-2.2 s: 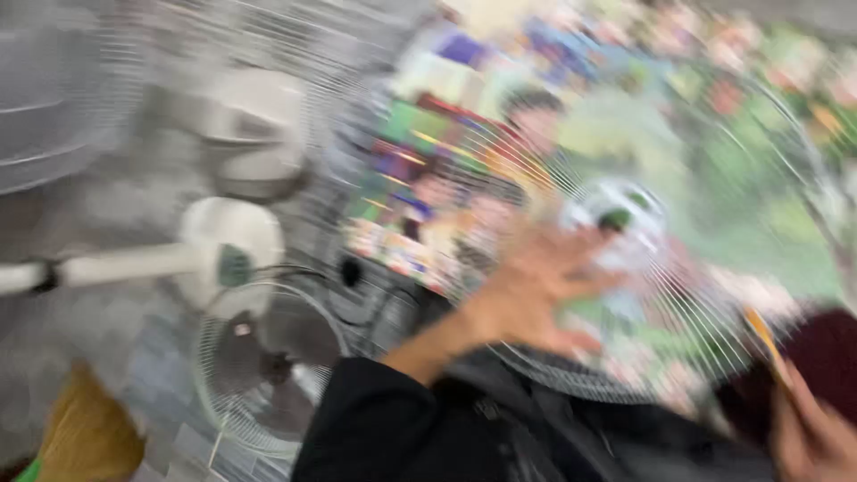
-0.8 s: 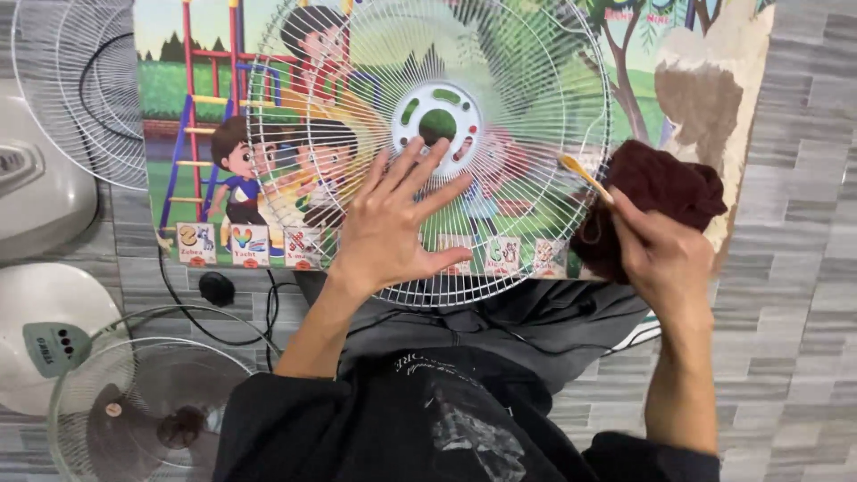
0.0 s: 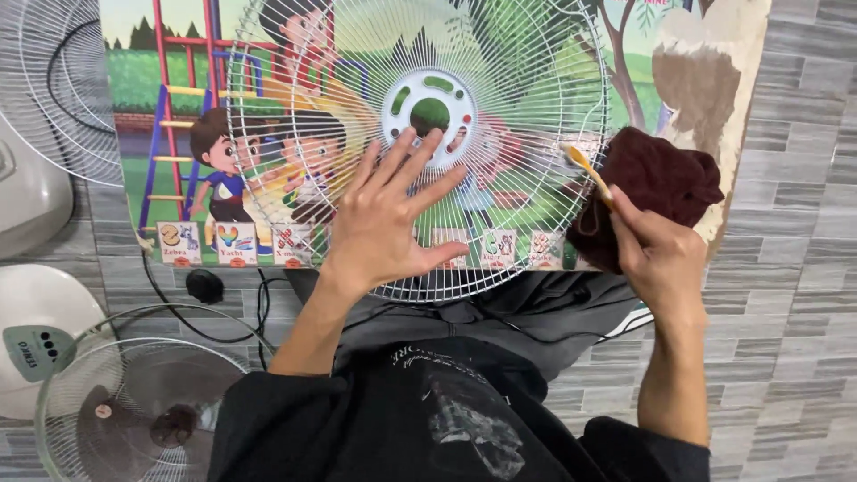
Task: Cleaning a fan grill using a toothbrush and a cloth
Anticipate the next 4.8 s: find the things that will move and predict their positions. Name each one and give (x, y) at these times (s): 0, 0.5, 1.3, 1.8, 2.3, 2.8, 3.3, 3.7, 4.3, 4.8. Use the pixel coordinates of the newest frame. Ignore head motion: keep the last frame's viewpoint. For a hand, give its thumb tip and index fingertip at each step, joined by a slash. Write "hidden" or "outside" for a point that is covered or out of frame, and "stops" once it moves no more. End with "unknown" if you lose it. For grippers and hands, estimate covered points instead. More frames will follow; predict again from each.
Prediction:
orange and white toothbrush: (597, 182) (628, 207) (667, 238) (647, 247) (637, 225) (552, 167) (569, 178) (545, 164) (563, 172) (571, 166)
dark maroon cloth: (648, 191) (648, 191) (648, 191) (673, 173) (645, 175) stops
left hand: (469, 242)/(466, 169) (471, 248)/(464, 175) (661, 233)/(661, 224) (709, 211)/(701, 186) (607, 160)/(606, 94) (504, 204)/(481, 128) stops
right hand: (620, 212)/(616, 190) (650, 241)/(651, 218) (644, 279)/(660, 257) (637, 275)/(645, 249) (633, 278)/(647, 247) (578, 200)/(573, 178) (597, 200)/(594, 182) (572, 195)/(564, 173) (584, 202)/(581, 177) (595, 202)/(590, 177)

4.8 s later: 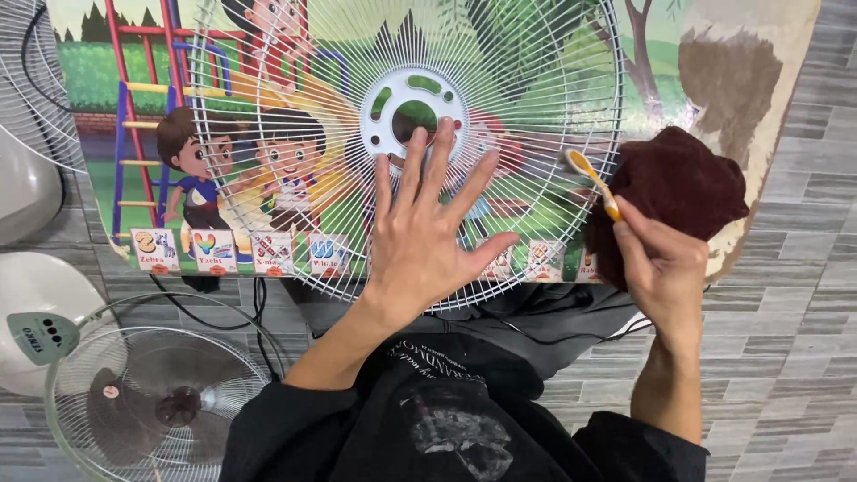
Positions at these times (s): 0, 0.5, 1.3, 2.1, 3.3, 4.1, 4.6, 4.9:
orange and white toothbrush: (600, 185) (585, 180) (576, 171) (583, 149) (606, 137) (614, 130) (626, 90) (615, 75)
right hand: (623, 227)/(620, 200) (609, 214)/(606, 190) (605, 206)/(599, 184) (603, 197)/(605, 170) (626, 189)/(631, 157) (634, 185)/(637, 154) (670, 102)/(674, 91) (673, 28)/(675, 71)

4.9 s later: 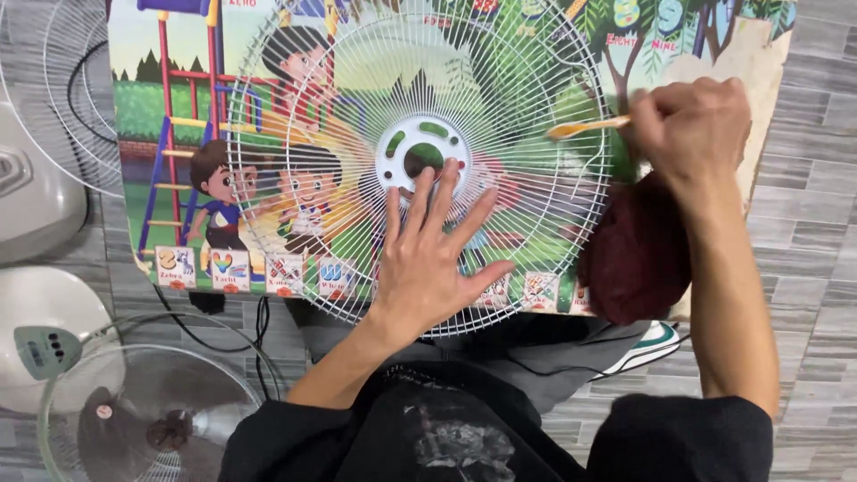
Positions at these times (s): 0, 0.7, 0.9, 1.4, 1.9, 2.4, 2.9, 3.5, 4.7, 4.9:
orange and white toothbrush: (599, 125) (586, 118) (601, 115) (588, 106) (589, 113) (584, 121) (584, 121) (595, 124) (616, 88) (579, 97)
right hand: (648, 88)/(651, 123) (640, 80)/(640, 92) (650, 82)/(649, 86) (648, 67)/(642, 91) (648, 77)/(640, 78) (641, 91)/(638, 112) (644, 88)/(640, 121) (656, 93)/(649, 122) (653, 47)/(651, 46) (625, 48)/(628, 66)

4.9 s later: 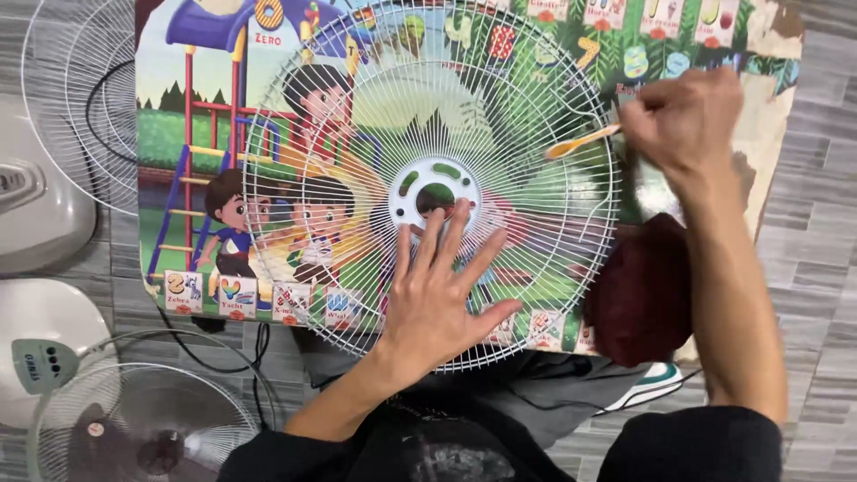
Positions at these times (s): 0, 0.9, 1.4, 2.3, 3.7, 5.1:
orange and white toothbrush: (593, 137) (614, 129) (626, 134) (670, 332) (635, 99) (605, 91)
dark maroon cloth: (645, 291) (645, 291) (645, 291) (674, 300) (653, 276) (653, 276)
left hand: (519, 302)/(508, 232) (520, 302)/(506, 231) (518, 304)/(505, 232) (635, 339)/(660, 303) (506, 223)/(504, 150) (506, 223)/(502, 152)
right hand: (640, 95)/(642, 112) (672, 92)/(671, 119) (680, 111)/(676, 139) (683, 362)/(675, 372) (696, 53)/(695, 49) (675, 40)/(658, 52)

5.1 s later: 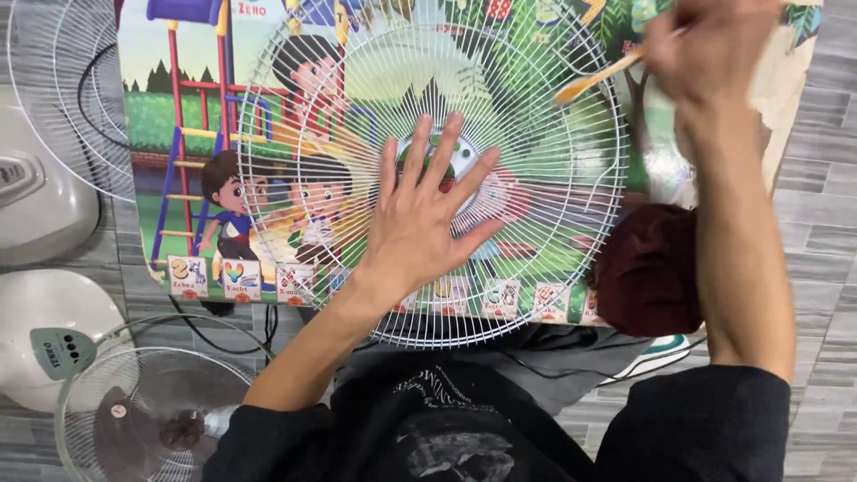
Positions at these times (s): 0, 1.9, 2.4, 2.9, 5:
orange and white toothbrush: (607, 72) (590, 67) (592, 71) (603, 67) (547, 72)
right hand: (682, 15)/(663, 29) (641, 17)/(639, 26) (658, 18)/(658, 31) (665, 16)/(662, 32) (606, 1)/(603, 5)

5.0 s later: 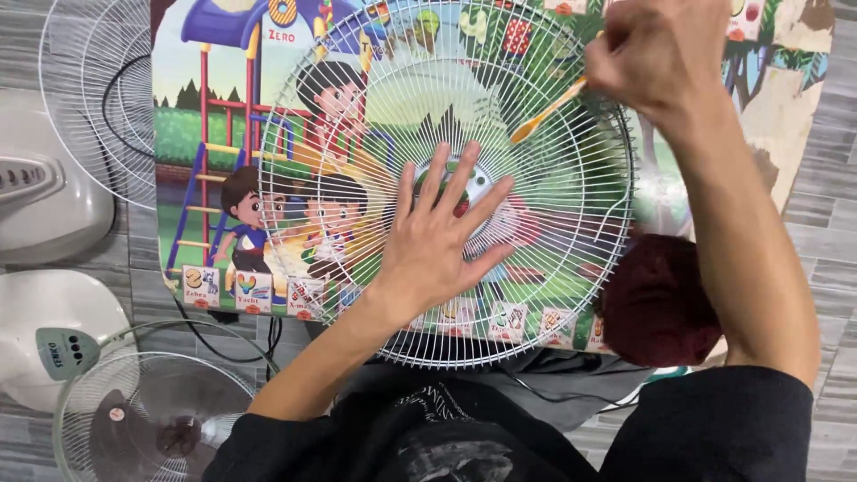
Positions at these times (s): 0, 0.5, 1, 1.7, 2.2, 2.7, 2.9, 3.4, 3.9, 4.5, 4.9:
orange and white toothbrush: (557, 103) (585, 71) (592, 44) (555, 82) (557, 76) (512, 105) (486, 122) (417, 138) (402, 143) (436, 143) (441, 148)
left hand: (513, 246)/(511, 179) (514, 241)/(513, 173) (515, 243)/(511, 174) (511, 236)/(509, 168) (510, 237)/(510, 168) (501, 235)/(502, 204) (469, 247)/(471, 235) (414, 257)/(400, 209) (413, 255)/(401, 208) stops
right hand: (617, 42)/(614, 46) (654, 10)/(652, 12) outside (655, 28)/(657, 81) outside unknown

